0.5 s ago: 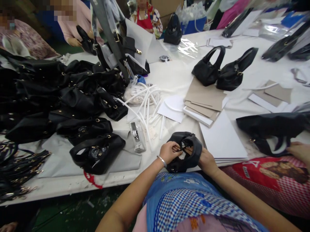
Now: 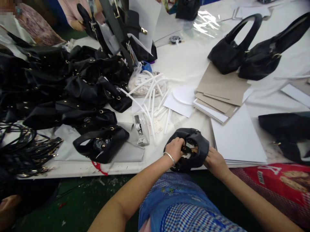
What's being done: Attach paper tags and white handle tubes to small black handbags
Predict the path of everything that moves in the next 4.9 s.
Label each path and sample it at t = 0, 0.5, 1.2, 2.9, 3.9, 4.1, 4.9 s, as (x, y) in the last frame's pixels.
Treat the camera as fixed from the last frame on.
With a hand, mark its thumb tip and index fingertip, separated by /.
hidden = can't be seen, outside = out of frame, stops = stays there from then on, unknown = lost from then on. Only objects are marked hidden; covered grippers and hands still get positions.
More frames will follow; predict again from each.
small black handbag: (188, 150) (186, 150) (186, 154) (192, 144) (185, 148) (185, 148) (190, 147)
white handle tube: hidden hidden hidden hidden (149, 107) (169, 131) (195, 139)
left hand: (185, 152)/(184, 147) (182, 148)/(183, 143) (179, 150)/(176, 143) (187, 133)/(186, 126) (151, 122)/(148, 113) (159, 136)/(159, 136) (196, 142)/(193, 140)
right hand: (200, 155)/(196, 155) (195, 156)/(189, 152) (187, 158)/(184, 154) unknown

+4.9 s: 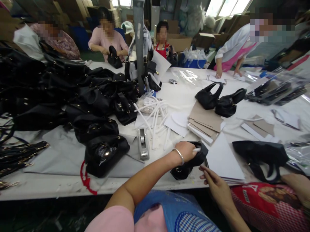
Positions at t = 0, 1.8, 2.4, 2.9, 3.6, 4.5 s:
small black handbag: (190, 160) (193, 157) (194, 159) (194, 163) (196, 161) (197, 162)
white handle tube: (196, 150) (200, 148) (202, 153) (198, 160) hidden hidden
left hand: (197, 151)/(194, 151) (192, 153)/(196, 151) (194, 158)/(194, 160) (189, 165)/(189, 165) (201, 172)/(199, 166) (192, 175)/(193, 166)

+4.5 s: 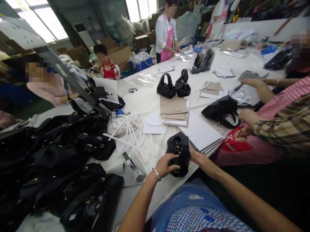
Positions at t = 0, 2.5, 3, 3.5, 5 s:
small black handbag: (178, 153) (199, 92) stops
small black handbag: hidden (131, 97) (129, 98) (147, 100) (169, 155)
right hand: (190, 152)/(181, 152) (147, 91)/(148, 91) (136, 97)/(138, 98) (159, 97)/(160, 98) (172, 146)/(171, 149)

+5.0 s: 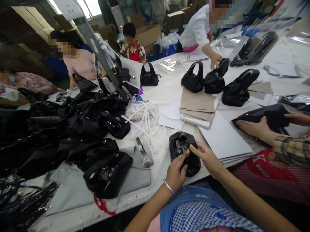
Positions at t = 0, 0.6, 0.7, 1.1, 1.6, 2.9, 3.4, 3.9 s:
small black handbag: (184, 153) (191, 161) (191, 161) (195, 159) (195, 159) (195, 159) (195, 159) (194, 162)
small white tag with string: hidden (154, 142) (154, 142) (156, 144) (151, 143) (177, 166) (182, 167) (185, 169)
left hand: (186, 166)/(189, 156) (158, 155)/(158, 149) (159, 155)/(158, 146) (155, 151)/(156, 145) (150, 144)/(150, 142) (170, 164)/(172, 165) unknown
right hand: (192, 147)/(188, 149) (199, 151)/(196, 146) (199, 158)/(195, 152) (179, 188)/(176, 194) (163, 158)/(160, 159) (188, 168)/(185, 166) unknown

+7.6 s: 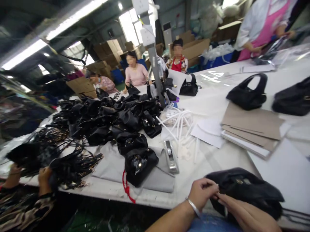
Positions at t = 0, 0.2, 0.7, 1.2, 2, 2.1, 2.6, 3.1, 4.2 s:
small black handbag: (245, 192) (240, 185) (241, 187) (242, 189) (241, 189) (240, 189) (241, 189) (242, 189) (245, 194)
small white tag with string: (217, 194) (219, 192) (231, 203) (230, 203) (231, 206) (231, 206) (231, 205) (231, 203) (217, 198)
left hand: (219, 185)/(219, 186) (218, 187)/(219, 189) (230, 203)/(230, 206) (235, 207)/(233, 210) (229, 206)/(231, 209) (229, 206)/(231, 209) (228, 204)/(230, 207) (230, 205)/(231, 207) (222, 202)/(218, 199)
right hand: (228, 210)/(220, 198) (230, 201)/(224, 193) (242, 208)/(236, 201) (241, 210)/(236, 204) (240, 212)/(236, 205) (240, 212)/(236, 204) (238, 210)/(235, 201) (236, 209)/(235, 200) (249, 220)/(242, 217)

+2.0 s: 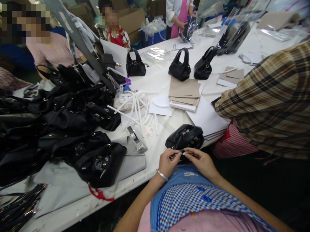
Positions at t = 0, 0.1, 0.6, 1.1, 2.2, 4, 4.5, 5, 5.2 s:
small white tag with string: (182, 153) (182, 153) (181, 153) (181, 152) (174, 153) hidden hidden hidden hidden
left hand: (180, 154)/(181, 155) (180, 154)/(182, 155) (179, 153)/(181, 155) (181, 153)/(182, 154) (177, 153)/(175, 153) unknown
right hand: (186, 154)/(184, 150) (186, 154)/(184, 150) (185, 153)/(183, 148) (184, 153)/(183, 148) (191, 155)/(188, 155) unknown

